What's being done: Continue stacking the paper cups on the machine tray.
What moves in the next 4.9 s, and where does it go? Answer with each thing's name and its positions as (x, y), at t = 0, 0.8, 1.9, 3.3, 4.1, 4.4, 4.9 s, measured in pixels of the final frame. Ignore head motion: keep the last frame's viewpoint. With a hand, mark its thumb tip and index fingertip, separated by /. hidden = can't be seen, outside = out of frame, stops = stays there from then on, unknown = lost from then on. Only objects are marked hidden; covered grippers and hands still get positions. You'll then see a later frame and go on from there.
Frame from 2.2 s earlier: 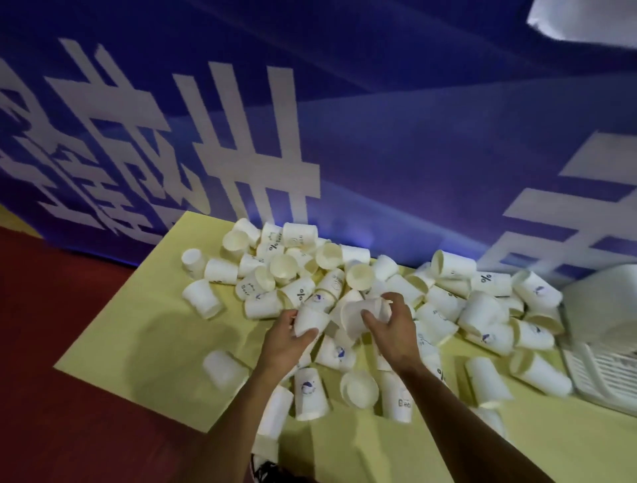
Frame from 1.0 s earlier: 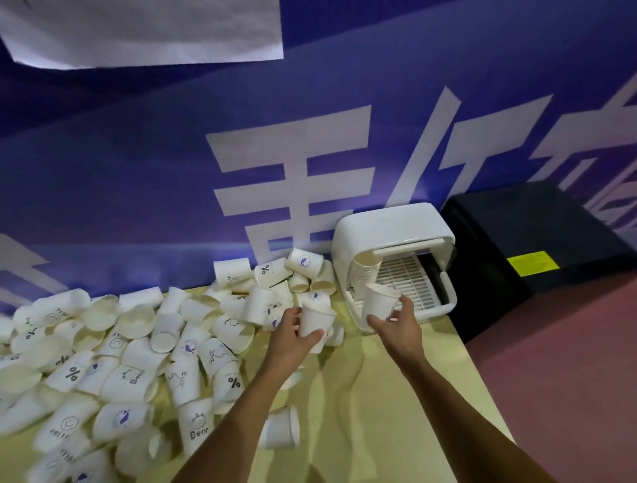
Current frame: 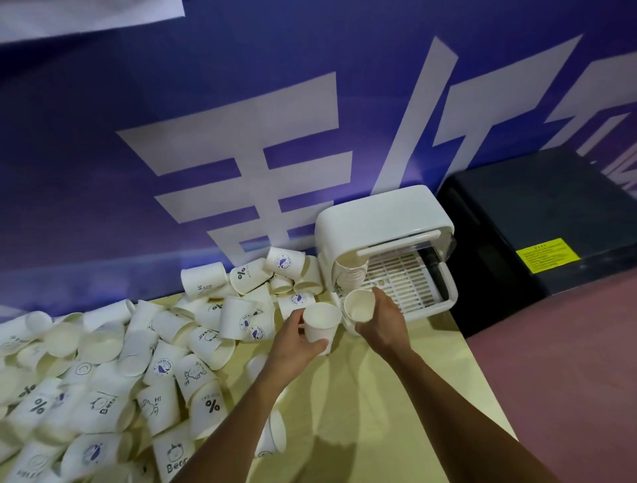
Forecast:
white paper cup: (321, 326) (333, 315) (357, 303) (361, 304) (361, 304) (361, 304) hidden
white paper cup: (320, 339) (320, 339) (320, 339) (304, 336) (310, 329) (314, 299) (368, 292)
white paper cup: (260, 370) (260, 370) (260, 370) (271, 385) (284, 367) (286, 349) (291, 327)
left hand: (327, 342)/(313, 312) (342, 332)/(325, 301) (308, 334)/(299, 314) (245, 389)/(279, 355) (279, 385)/(277, 352) (287, 370)/(273, 337) (297, 351)/(277, 331)
right hand: (355, 325)/(367, 297) (329, 319)/(340, 295) (349, 314)/(366, 291) (304, 343)/(306, 310) (304, 342)/(315, 315) (301, 320)/(321, 286) (357, 314)/(377, 286)

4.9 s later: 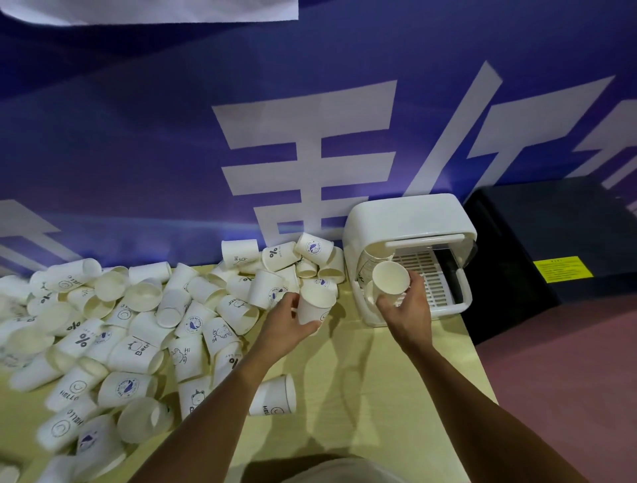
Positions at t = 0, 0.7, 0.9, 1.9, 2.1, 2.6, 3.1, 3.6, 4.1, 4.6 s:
white paper cup: (316, 304) (339, 302) (351, 298) (382, 292) (381, 293) stops
paper cup with HELLO smiley print: (273, 396) (273, 396) (273, 396) (273, 396) (273, 396) (273, 396) (275, 396) (299, 364) (334, 309) (398, 291)
paper cup with percent print: (228, 364) (228, 364) (228, 364) (228, 364) (228, 364) (230, 363) (232, 362) (239, 360) (268, 335) (310, 315)
left hand: (320, 322)/(304, 304) (343, 318)/(331, 294) (357, 314)/(344, 289) (339, 314)/(329, 294) (328, 320)/(319, 299) (262, 368)/(253, 350) (241, 377)/(217, 360) (251, 368)/(222, 359) (280, 352)/(256, 335) (316, 326)/(300, 304)
right hand: (380, 297)/(400, 275) (357, 293)/(366, 282) (350, 292)/(361, 279) (374, 291)/(395, 275) (350, 300)/(363, 278) (278, 396)/(291, 351) (282, 414)/(285, 375) (293, 384)/(313, 350) (323, 321)/(353, 295) (388, 302)/(419, 276)

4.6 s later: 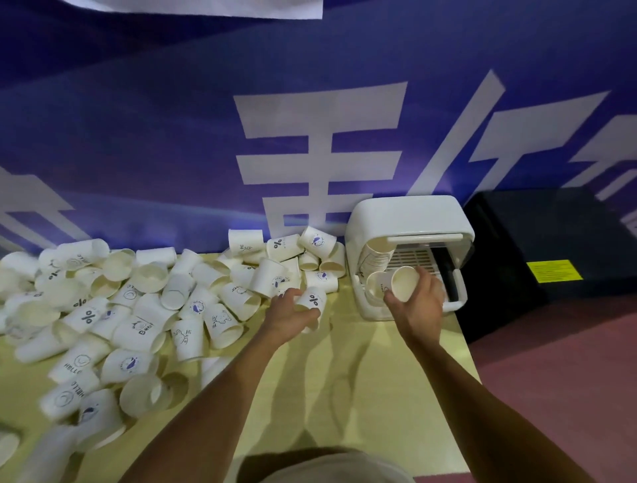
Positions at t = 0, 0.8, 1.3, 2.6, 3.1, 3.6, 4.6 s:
paper cup with HELLO smiley print: (397, 284) (374, 287) (382, 283) hidden hidden hidden hidden
paper cup with percent print: (312, 304) (325, 297) (327, 296) (382, 285) stops
white paper cup: (144, 395) (144, 395) (144, 395) (144, 395) (144, 395) (144, 395) (123, 384)
white paper cup: (48, 454) (48, 454) (48, 454) (48, 454) (48, 454) (48, 454) (45, 417)
left hand: (318, 312)/(302, 292) (329, 292)/(316, 280) (335, 288)/(323, 280) (321, 301)/(315, 290) (250, 340)/(239, 331) (87, 407)/(79, 398) (36, 440)/(14, 426)
right hand: (387, 293)/(418, 271) (364, 296)/(368, 275) (331, 313)/(340, 284) (375, 288)/(399, 269) (282, 326)/(293, 299) (137, 397)/(153, 359) (114, 403)/(141, 362)

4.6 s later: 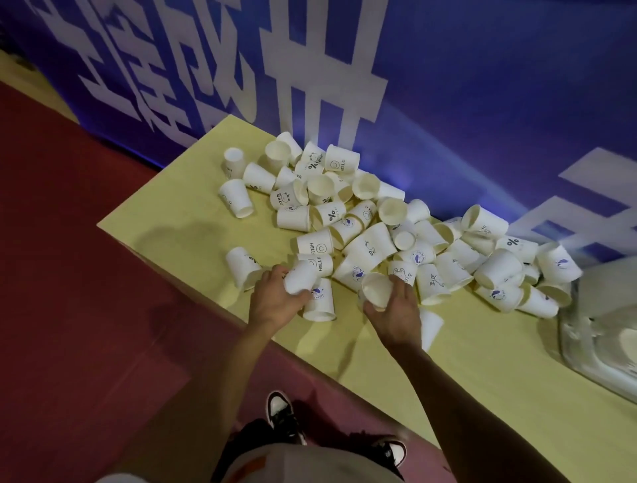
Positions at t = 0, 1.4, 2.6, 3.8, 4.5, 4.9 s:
white paper cup: (375, 291) outside outside hidden hidden hidden
white paper cup: (301, 277) (551, 322) (592, 326) outside (636, 346) (634, 347)
left hand: (306, 292)/(287, 272) (566, 339)/(550, 310) (615, 332)/(592, 303) (598, 337)/(586, 319) (599, 338)/(588, 320) (559, 316)/(545, 298)
right hand: (364, 302)/(389, 281) outside (612, 350)/(626, 320) outside outside (586, 318)/(598, 303)

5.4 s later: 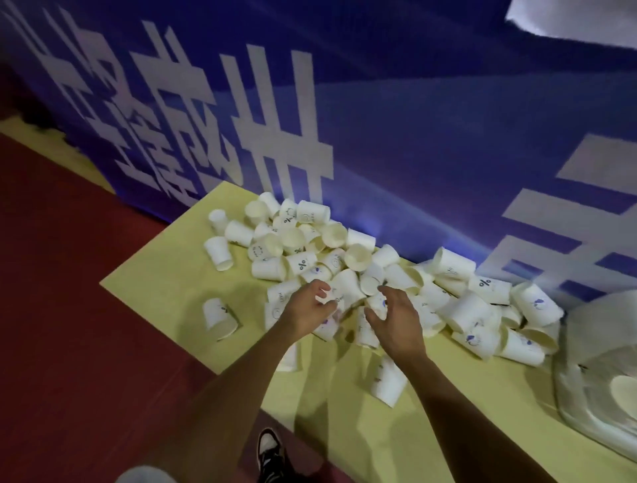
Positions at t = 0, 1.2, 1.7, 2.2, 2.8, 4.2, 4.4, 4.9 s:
white paper cup: (239, 233) (231, 230) (231, 227) (269, 218) (404, 263) outside outside hidden
white paper cup: (219, 253) (218, 251) (212, 253) (234, 246) (351, 264) (574, 382) (585, 383) outside
left hand: (336, 304)/(330, 295) (221, 248)/(200, 248) (216, 248)/(196, 245) (237, 244)/(215, 230) (360, 274)/(344, 252) (584, 405)/(566, 358) (595, 405)/(579, 359) outside
right hand: (366, 310)/(379, 290) (229, 238)/(236, 216) (225, 232)/(238, 214) (260, 224)/(280, 208) (394, 270)/(420, 255) outside outside outside

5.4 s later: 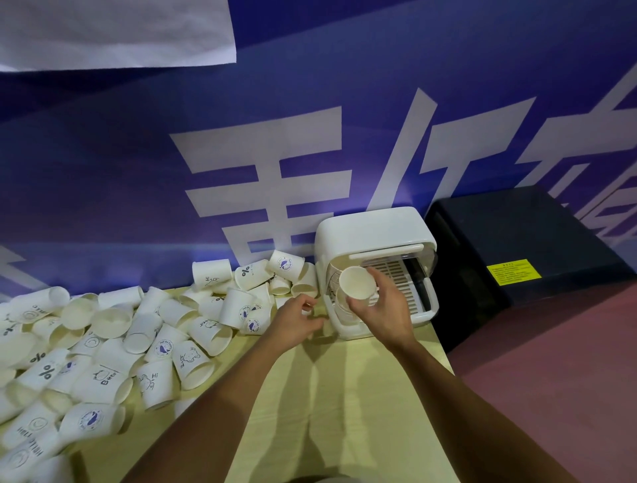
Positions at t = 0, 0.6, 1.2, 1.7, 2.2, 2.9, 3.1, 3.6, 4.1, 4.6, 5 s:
white paper cup: (357, 287) (349, 298) (349, 298) (349, 299) (349, 299) (349, 299) (349, 299) hidden hidden hidden hidden
white paper cup: hidden hidden hidden (223, 310) (222, 309) (230, 311) (235, 311) (319, 277) (356, 284) (351, 292) (348, 298)
paper cup with Bear print: (183, 407) (183, 407) (183, 407) (183, 407) (191, 421) (190, 417) (196, 390) (269, 333) (304, 323) (301, 321) (309, 313)
left hand: (324, 319)/(316, 303) (321, 318)/(314, 305) (298, 326)/(290, 311) (198, 381)/(188, 367) (199, 410)/(176, 393) (196, 411)/(180, 389) (203, 387)/(187, 364) (274, 329)/(259, 304) (310, 321)/(294, 293) (308, 319)/(291, 292) (315, 313)/(297, 293)
right hand: (347, 297)/(366, 268) (343, 306)/(359, 286) (318, 305)/(328, 288) (228, 355)/(242, 331) (216, 320)/(249, 301) (226, 320)/(258, 309) (232, 319)/(257, 308) (314, 296)/(328, 285) (351, 303)/(369, 280) (345, 311)/(364, 285) (345, 292)/(349, 285)

